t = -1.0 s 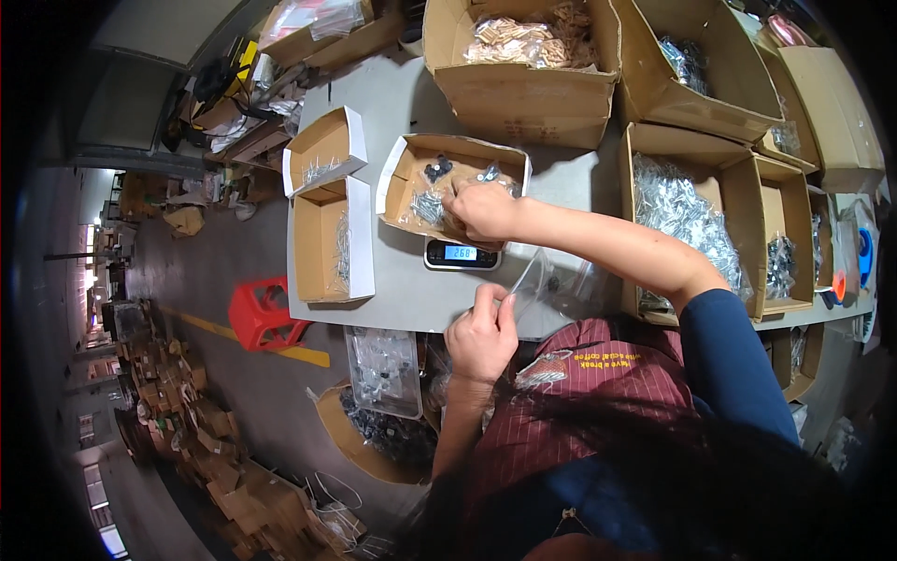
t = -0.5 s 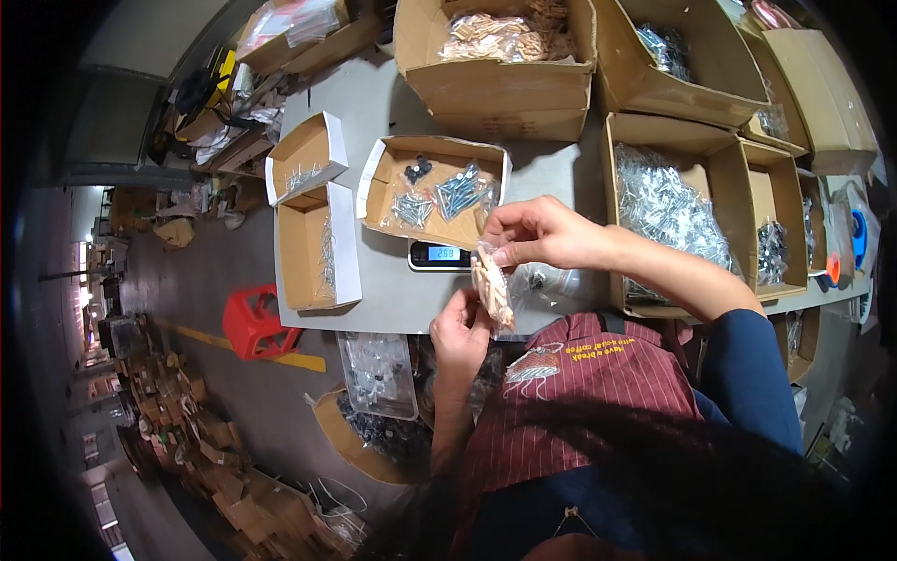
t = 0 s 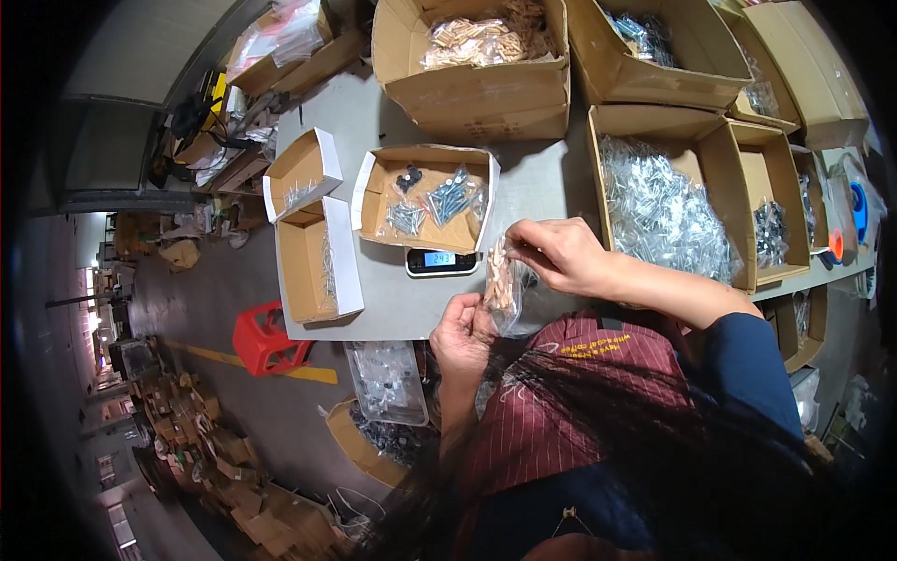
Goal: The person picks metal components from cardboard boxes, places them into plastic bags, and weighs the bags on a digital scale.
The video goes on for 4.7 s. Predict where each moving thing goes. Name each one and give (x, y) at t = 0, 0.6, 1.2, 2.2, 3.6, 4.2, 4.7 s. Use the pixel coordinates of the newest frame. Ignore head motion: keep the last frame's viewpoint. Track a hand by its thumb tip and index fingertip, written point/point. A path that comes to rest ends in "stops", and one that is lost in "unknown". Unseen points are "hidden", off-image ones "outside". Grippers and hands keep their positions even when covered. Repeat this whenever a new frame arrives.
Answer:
clear plastic zip bag: (516, 299) (525, 306) (500, 311) (488, 316) (492, 315) (508, 305) (505, 298)
packet of wooden dowels: (500, 280) (505, 290) (495, 303) hidden hidden (507, 315) (510, 307)
packet of long bluish screws: (448, 196) (448, 196) (448, 196) (448, 196) (487, 313) hidden hidden
small clear hardware packet: (478, 208) (478, 208) (478, 208) (478, 208) (478, 208) (449, 206) hidden
left hand: (488, 305)/(486, 300) (494, 309)/(490, 307) (476, 317)/(480, 316) (462, 321)/(457, 337) (471, 312)/(470, 296) (474, 317)/(474, 300) (469, 304)/(469, 290)
right hand: (515, 257)/(516, 243) (521, 269)/(520, 253) (509, 300)/(494, 269) (505, 306)/(504, 297) (515, 304)/(492, 293) (468, 225)/(455, 203) (423, 208)/(397, 209)

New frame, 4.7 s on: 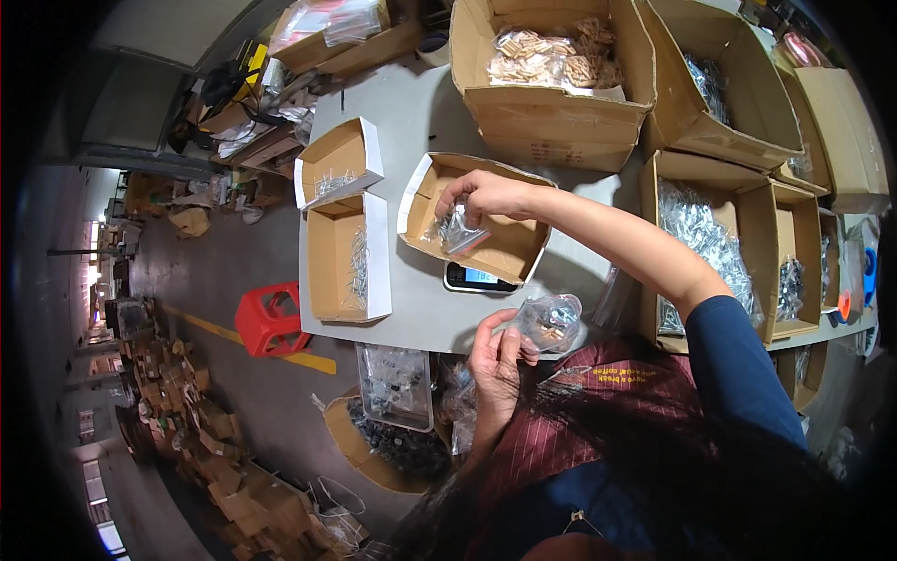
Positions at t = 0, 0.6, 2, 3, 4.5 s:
clear plastic zip bag: (548, 325) (552, 323) (576, 334) (558, 337) (543, 334)
left hand: (513, 327)/(512, 313) (517, 327)/(518, 314) (537, 320)/(540, 328) (514, 336)/(519, 344) (507, 348)/(511, 362)
right hand: (473, 221)/(444, 217) (460, 247)/(455, 234) (582, 320)/(586, 323) (580, 331)/(568, 321) (581, 345)/(570, 321)

